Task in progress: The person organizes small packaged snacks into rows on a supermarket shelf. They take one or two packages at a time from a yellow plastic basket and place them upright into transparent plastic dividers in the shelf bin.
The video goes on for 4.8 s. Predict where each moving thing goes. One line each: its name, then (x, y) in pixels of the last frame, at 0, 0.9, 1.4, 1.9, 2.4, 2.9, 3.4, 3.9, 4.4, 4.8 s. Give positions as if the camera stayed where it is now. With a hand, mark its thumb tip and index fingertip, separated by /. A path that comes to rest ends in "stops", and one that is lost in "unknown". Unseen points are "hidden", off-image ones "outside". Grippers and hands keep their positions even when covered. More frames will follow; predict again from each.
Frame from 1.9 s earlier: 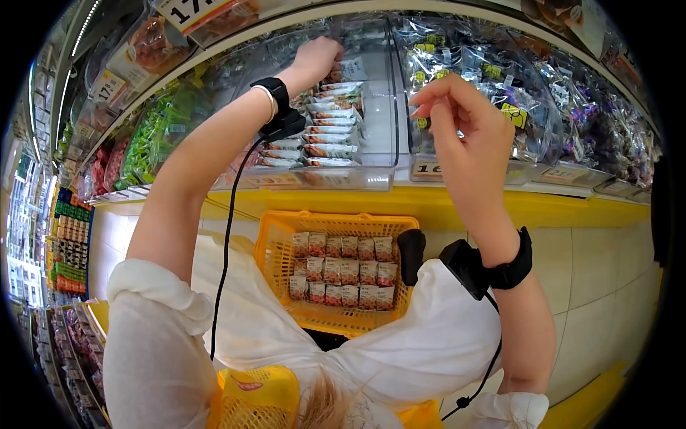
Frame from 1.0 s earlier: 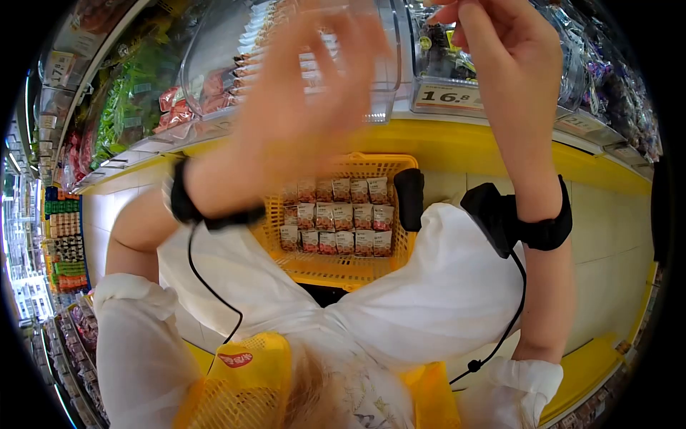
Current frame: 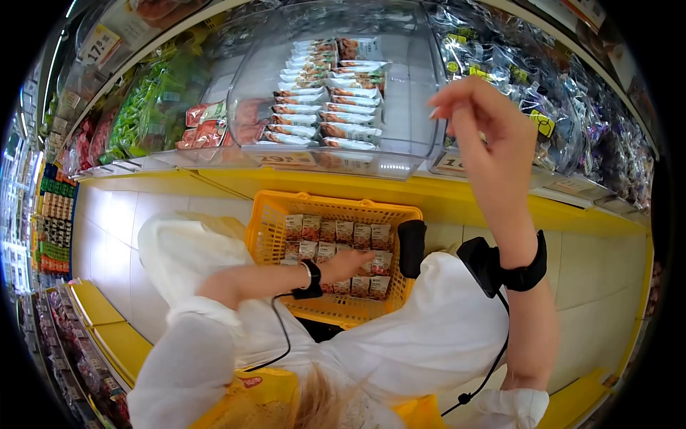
white and orange snack packet: (359, 48) (341, 30) (368, 50) (361, 46) stops
white and orange snack packet: hidden hidden hidden hidden hidden hidden (361, 231) (224, 195) (227, 111) (344, 45)
left hand: (365, 267)/(371, 256) (280, 181)/(276, 128) (271, 182)/(278, 131) (265, 180)/(277, 133) (314, 243)/(326, 236) (344, 257)/(353, 241) (358, 248)/(351, 235) (230, 207)/(214, 188) (196, 158)/(195, 142) (228, 183)/(211, 134)
right hand: (451, 107)/(437, 101) (357, 34)/(367, 28) (374, 54)/(384, 41) (357, 50)/(388, 30) (289, 73)/(303, 57) (381, 101)/(378, 80) (311, 203)/(291, 152) (226, 209)/(236, 195) (243, 105)/(250, 95) (362, 46)/(366, 32)

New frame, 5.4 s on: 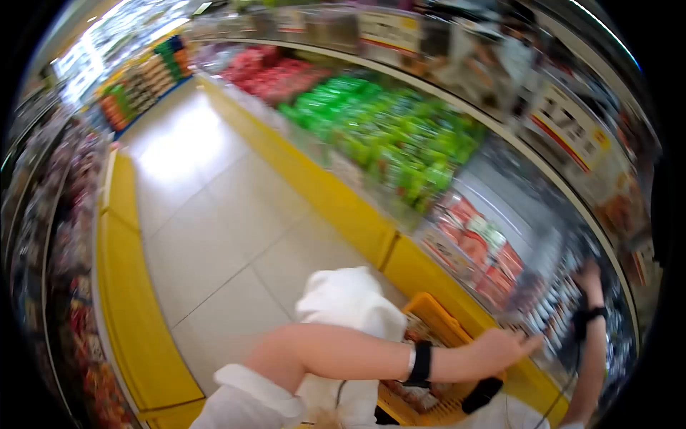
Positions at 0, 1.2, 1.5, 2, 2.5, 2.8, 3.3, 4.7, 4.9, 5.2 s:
white and orange snack packet: hidden hidden (414, 363) (424, 371) (534, 377) (567, 323) (575, 271) (575, 276) (570, 281) (571, 281)
left hand: (512, 353)/(539, 329) (406, 364)/(414, 365) (405, 362)/(421, 353) (420, 374)/(426, 362) (527, 388)/(538, 375) (533, 370)/(542, 350) (505, 404)/(524, 378) (488, 394)/(508, 383) stops
right hand: (575, 270)/(585, 257) (597, 343)/(602, 334) (594, 354)/(599, 349) (591, 358)/(596, 353) (543, 390)/(549, 376) (574, 338)/(575, 331) (584, 277)/(587, 272) (585, 280)/(584, 267) (578, 290)/(579, 286) (578, 289)/(580, 292)

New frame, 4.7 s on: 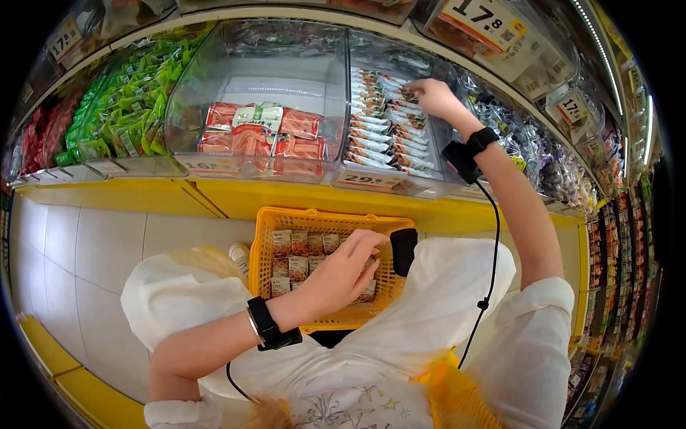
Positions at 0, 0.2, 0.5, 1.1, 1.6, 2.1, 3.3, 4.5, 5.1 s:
white and orange snack packet: hidden hidden hidden hidden hidden (283, 268) (378, 268) (432, 163) (432, 159)
left hand: (373, 263)/(384, 239) (372, 266)/(385, 242) (373, 267)/(388, 244) (374, 269)/(391, 249) (369, 271)/(382, 253) (286, 270)/(287, 264) (367, 256)/(368, 250) (366, 271)/(369, 266) (354, 268)/(350, 261)
right hand: (417, 92)/(408, 81) (421, 107)/(421, 103) (418, 106)/(424, 108) (418, 107)/(416, 95) (414, 104)/(410, 79) (450, 154)/(454, 132) (396, 267)/(394, 243) (425, 151)/(427, 161) (427, 132)/(426, 154)

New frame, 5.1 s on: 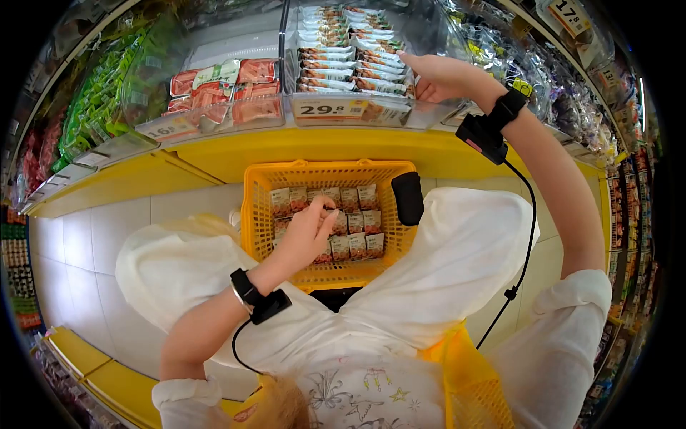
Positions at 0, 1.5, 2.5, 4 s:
white and orange snack packet: hidden (285, 227) (446, 46) (416, 81)
left hand: (333, 215)/(331, 209) (288, 238)/(285, 241) (327, 151)/(320, 159) (283, 249)/(280, 229)
right hand: (397, 51)/(408, 80) (440, 53)/(440, 47) (441, 31)/(444, 13) (421, 74)/(426, 70)

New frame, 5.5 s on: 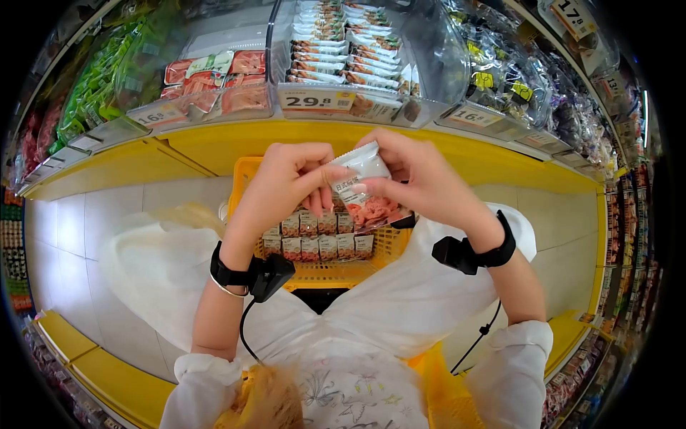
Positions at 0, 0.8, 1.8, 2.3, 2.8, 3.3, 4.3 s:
white and red snack packet: (367, 188) (424, 82) stops
white and red snack packet: hidden hidden (292, 249) (353, 212) (359, 186) (448, 33) (451, 49)
left hand: (341, 166)/(335, 178) (282, 225)/(277, 226) (300, 241)/(287, 235) (354, 208)/(345, 202) (354, 173)/(346, 172) (329, 154)/(330, 135) (340, 149)/(348, 140)
right hand: (369, 178)/(368, 150) (422, 75)/(429, 79) (438, 74)/(448, 61) (399, 173)/(402, 149) (363, 199)/(380, 180) (450, 37)/(460, 17) (455, 53)/(468, 34)

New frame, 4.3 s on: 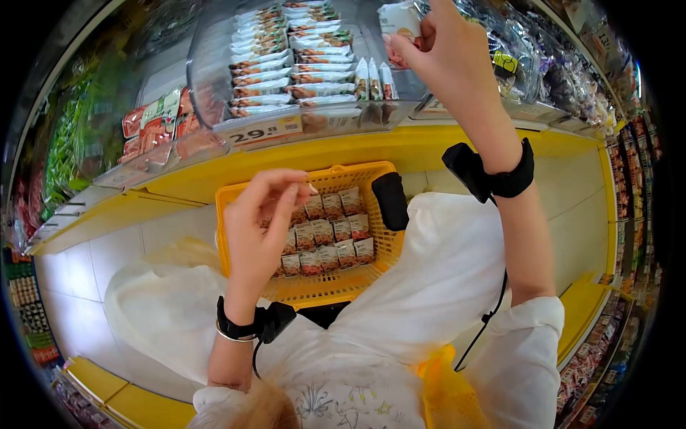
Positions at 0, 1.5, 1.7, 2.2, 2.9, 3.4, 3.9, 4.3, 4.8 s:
white and red snack packet: (401, 32) (395, 75) (393, 76) (393, 90) (410, 86) (403, 85) stops
left hand: (291, 187)/(299, 173) (349, 82)/(374, 87) (347, 81)/(374, 84) (357, 57)/(377, 52) (356, 92)/(368, 58) (343, 93)/(369, 60) (342, 92)/(368, 63) (345, 89)/(367, 57) (351, 95)/(369, 57)
right hand: (408, 36)/(420, 9) (411, 75)/(407, 68) (415, 81)/(412, 71) (405, 87)/(405, 88) (449, 78)/(424, 79) (441, 89)/(416, 90) (428, 97)/(420, 90) (420, 91)/(412, 82) (420, 93)/(417, 84)

